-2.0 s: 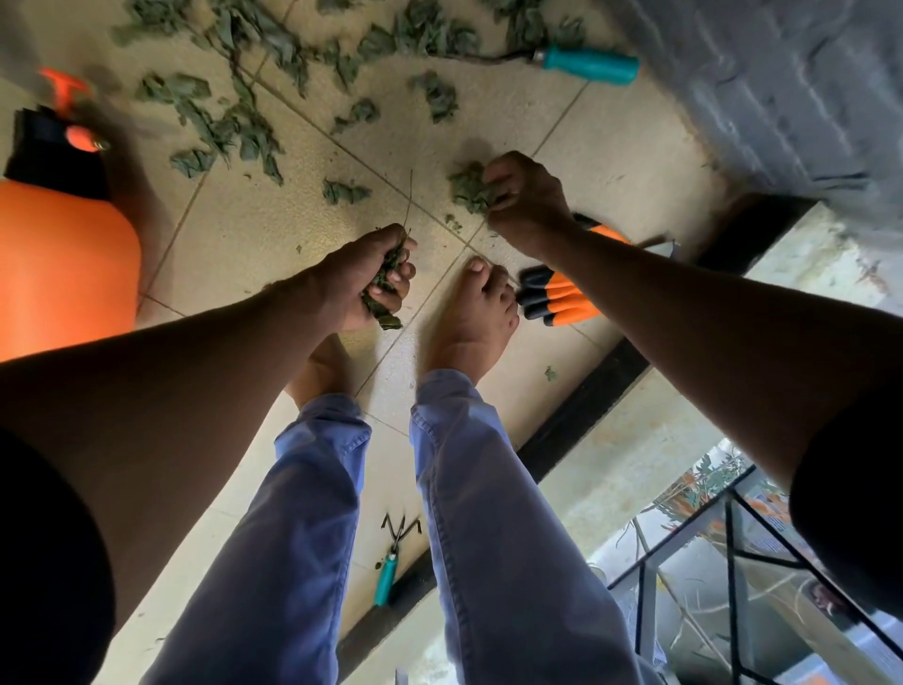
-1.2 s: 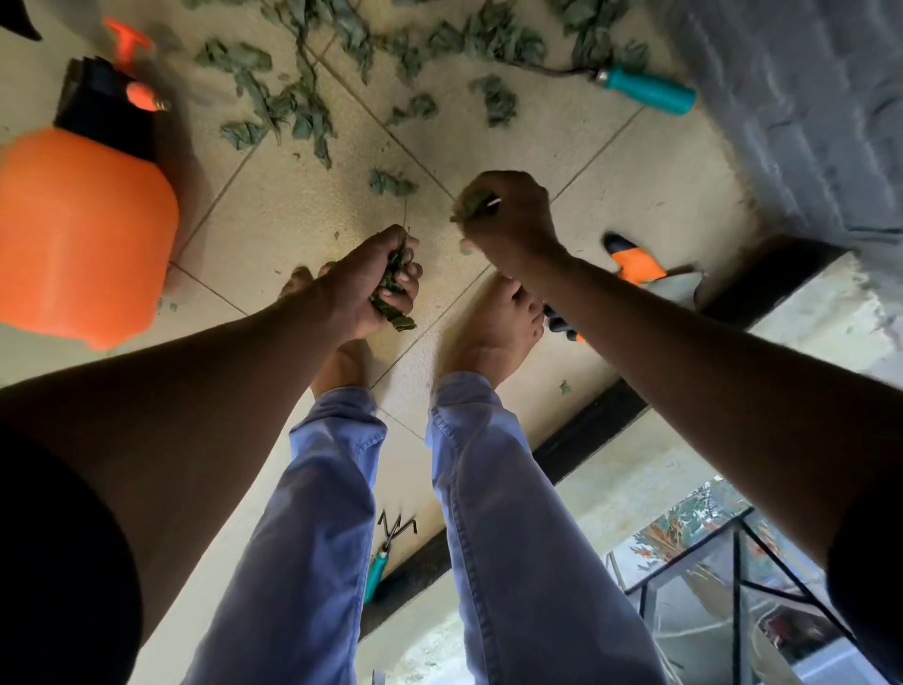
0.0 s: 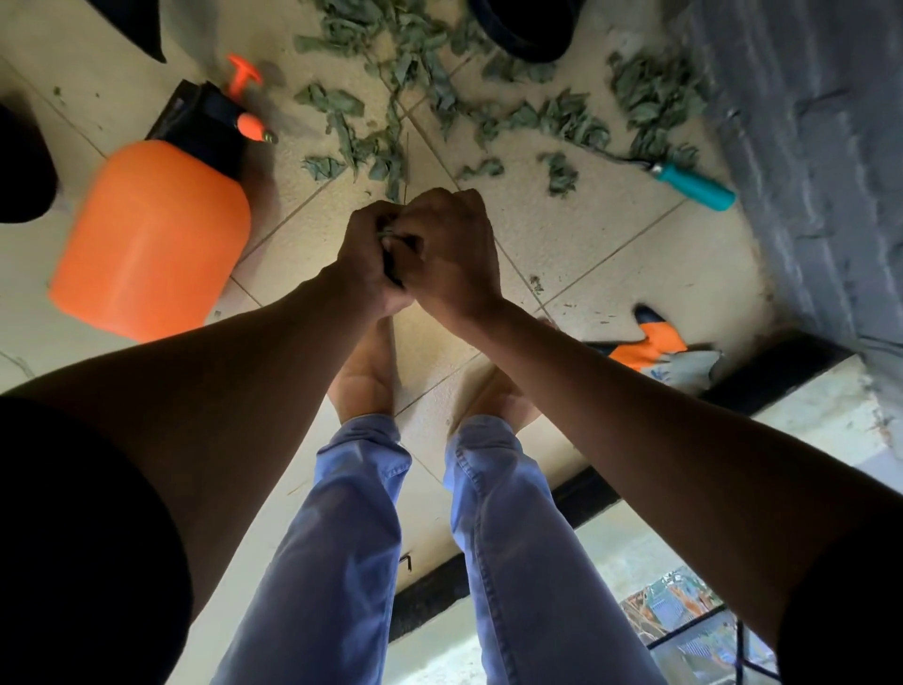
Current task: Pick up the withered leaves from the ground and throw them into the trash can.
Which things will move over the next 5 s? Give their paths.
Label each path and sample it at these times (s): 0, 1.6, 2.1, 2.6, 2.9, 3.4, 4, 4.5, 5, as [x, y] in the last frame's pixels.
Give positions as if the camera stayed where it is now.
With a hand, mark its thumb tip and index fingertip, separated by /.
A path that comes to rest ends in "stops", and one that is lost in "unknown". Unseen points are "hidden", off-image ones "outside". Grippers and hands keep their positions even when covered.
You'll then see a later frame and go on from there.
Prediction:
bunch of withered leaves with a thin stem: [388, 254] [379, 276] [395, 279] [408, 282] [414, 284] [410, 295] [380, 310] [125, 245] outside
right hand: [394, 241]/[393, 245] [371, 287]/[343, 273] unknown

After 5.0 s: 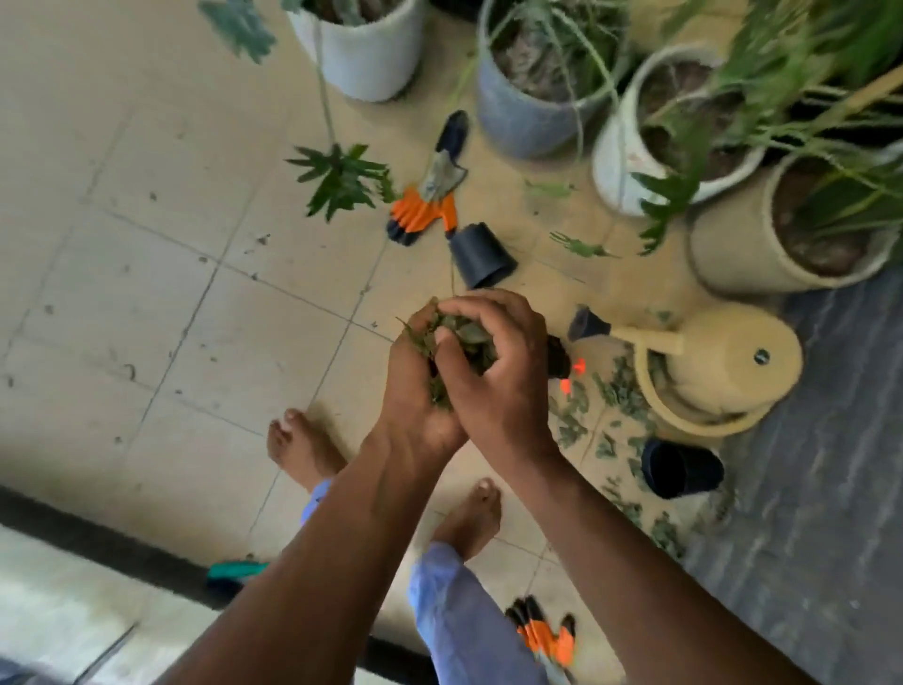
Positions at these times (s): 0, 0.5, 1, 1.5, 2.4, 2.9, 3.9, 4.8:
bunch of withered leaves with a thin stem: [459, 350] [139, 262] outside outside outside outside hidden hidden
left hand: [459, 322]/[482, 321] outside outside outside outside outside [233, 4]/[253, 31] [522, 543]/[526, 558]
right hand: [447, 335]/[446, 307] outside outside outside outside outside [249, 68]/[259, 52] [509, 608]/[509, 599]

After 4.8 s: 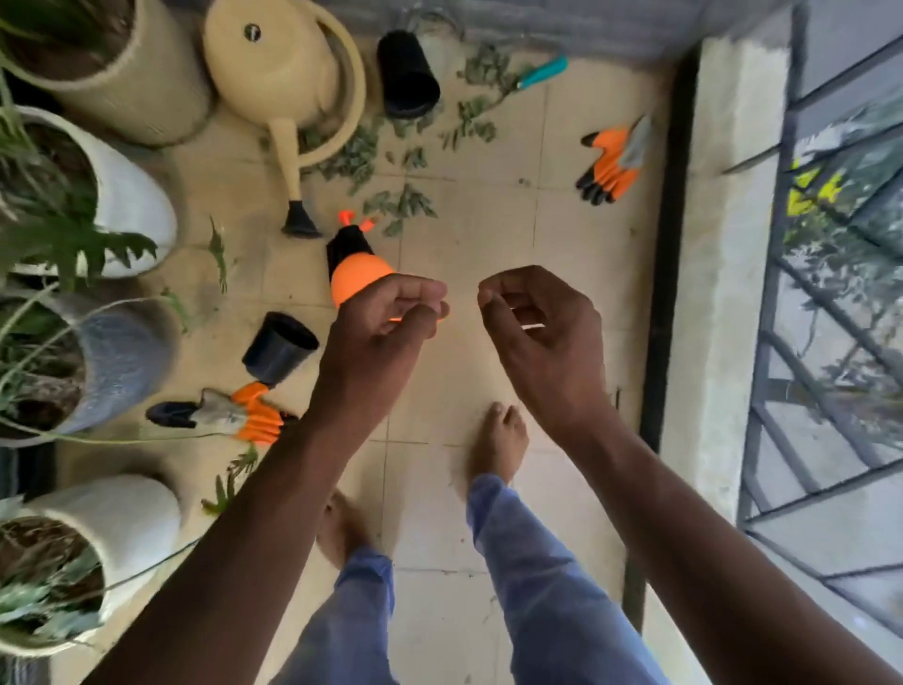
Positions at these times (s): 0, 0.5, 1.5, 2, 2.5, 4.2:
bunch of withered green leaves: [487, 66] [487, 66] [487, 66] [477, 72] [468, 77] [458, 168]
left hand: [430, 304]/[447, 291] [446, 2]/[461, 7] [475, 108]/[479, 111] [458, 143]/[466, 150] [458, 123]/[466, 131] [456, 154]/[463, 148]
right hand: [490, 294]/[484, 295] outside [513, 72]/[500, 72] unknown

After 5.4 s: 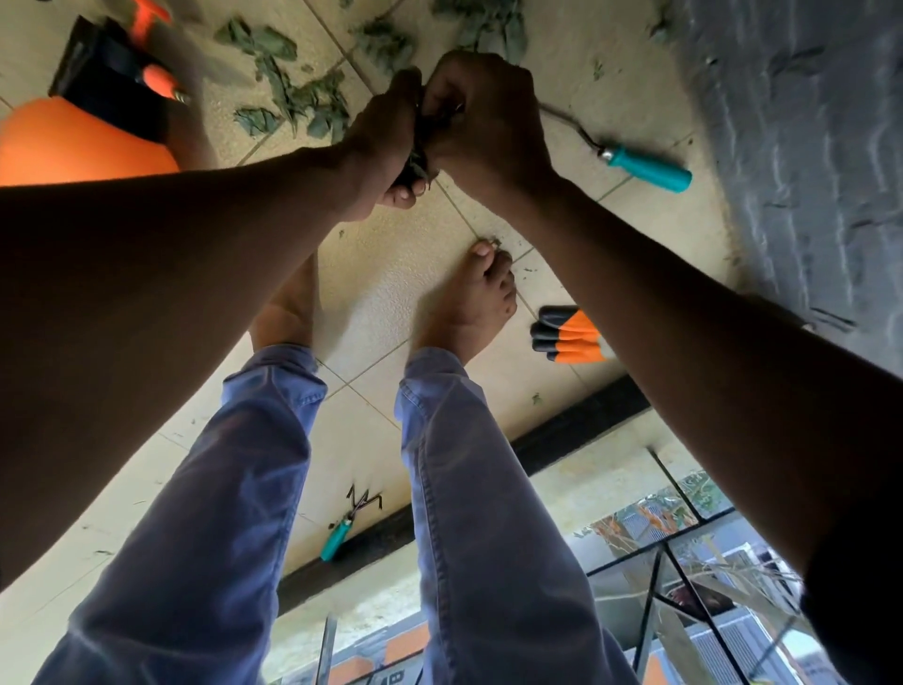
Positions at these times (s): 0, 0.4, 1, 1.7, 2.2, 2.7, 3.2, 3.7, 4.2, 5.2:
bunch of withered green leaves: [416, 153] [410, 130] [391, 121] [402, 175] [398, 191] [378, 208] [339, 203] [301, 194] [330, 186] [295, 200]
small clump of withered leaves: [521, 136] [521, 136] [521, 136] [521, 136] [521, 136] [521, 136] [521, 136] [521, 136] [507, 144] [351, 184]
right hand: [436, 136]/[435, 130] [434, 102]/[424, 103] [433, 70]/[441, 61] [639, 84]/[638, 36] [452, 79]/[490, 18] [467, 114]/[448, 53] [413, 135]/[401, 125] [319, 205]/[318, 200] [488, 156]/[508, 120] [334, 181]/[313, 169]

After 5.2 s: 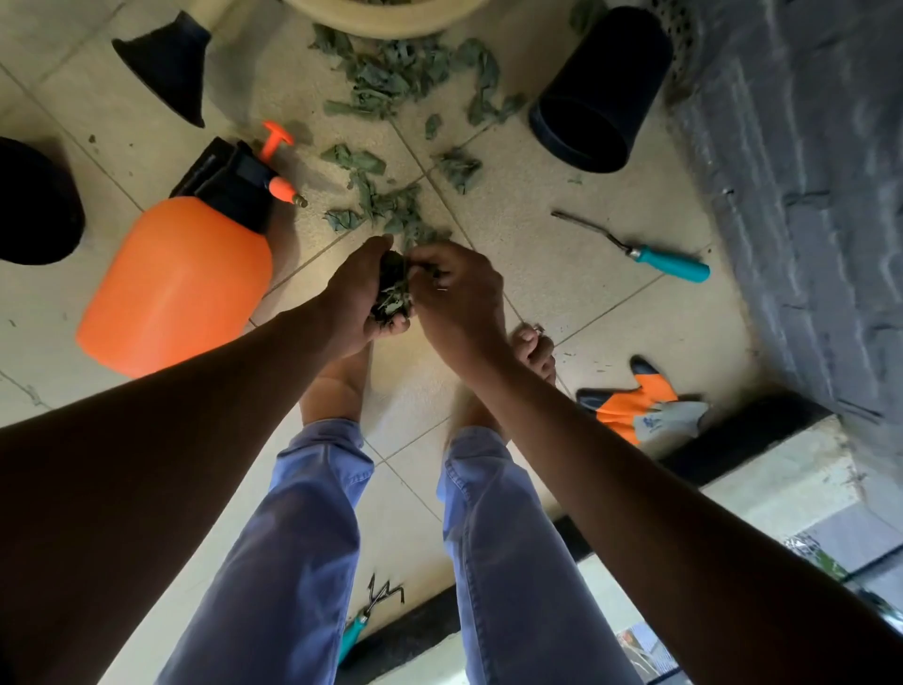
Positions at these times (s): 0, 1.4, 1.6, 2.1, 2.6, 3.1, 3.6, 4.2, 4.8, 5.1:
bunch of withered green leaves: [394, 290] [341, 291] [339, 304] [347, 327] [330, 310] [323, 300] [329, 307] [310, 307] stops
left hand: [389, 242]/[406, 272] [346, 255]/[345, 278] [341, 266]/[341, 290] [366, 276]/[356, 310] [342, 259]/[337, 291] [322, 262]/[320, 285] [333, 268]/[336, 293] [321, 256]/[318, 285] [324, 270]/[307, 298] [315, 272]/[306, 296]
right hand: [425, 274]/[407, 263] [440, 237]/[428, 227] [430, 254]/[413, 248] [364, 333]/[347, 330] [338, 298]/[334, 288] [407, 265]/[379, 237] [409, 251]/[391, 254] [313, 293]/[303, 295] [390, 245]/[333, 216] [394, 252]/[381, 251]

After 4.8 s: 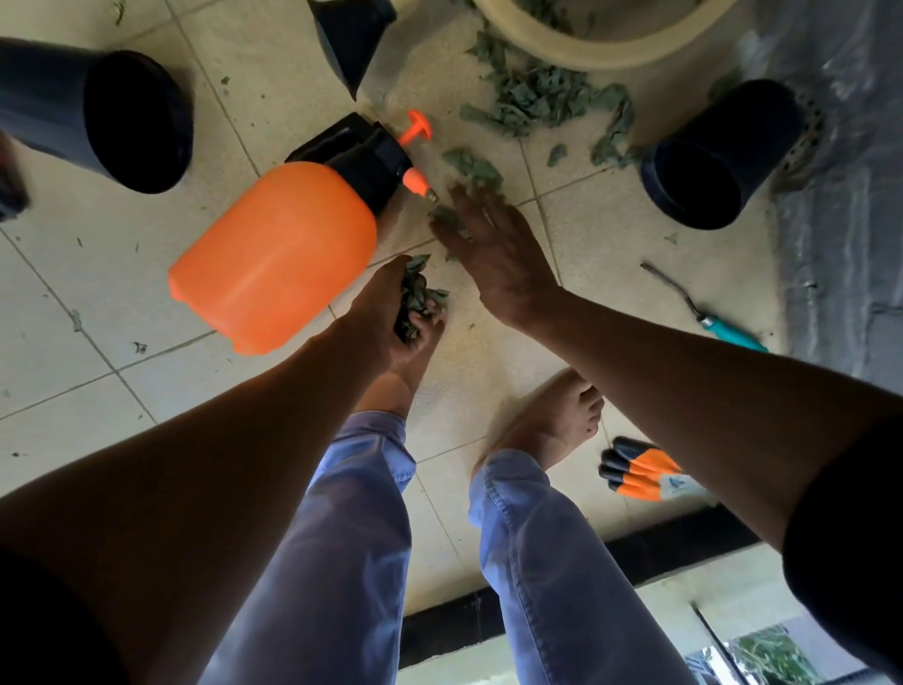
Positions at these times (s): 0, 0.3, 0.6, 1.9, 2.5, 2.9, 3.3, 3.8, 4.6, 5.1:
bunch of withered green leaves: [416, 298] [412, 300] [417, 308] [413, 313] [412, 316] [411, 310] [417, 295] [425, 295] [480, 284] [502, 269]
left hand: [425, 267]/[412, 292] [415, 267]/[409, 289] [422, 275]/[422, 297] [420, 278]/[423, 299] [418, 284]/[424, 300] [429, 268]/[422, 289] [430, 257]/[420, 277] [436, 254]/[429, 276] [492, 213]/[504, 247] [514, 226]/[503, 247]
right hand: [495, 258]/[443, 217] [493, 265]/[477, 261] [453, 258]/[445, 253] [483, 275]/[473, 260] [473, 275]/[467, 276] [430, 310]/[423, 305] [468, 233]/[452, 221] [493, 185]/[471, 175] [500, 253]/[491, 255] [566, 174]/[626, 109]

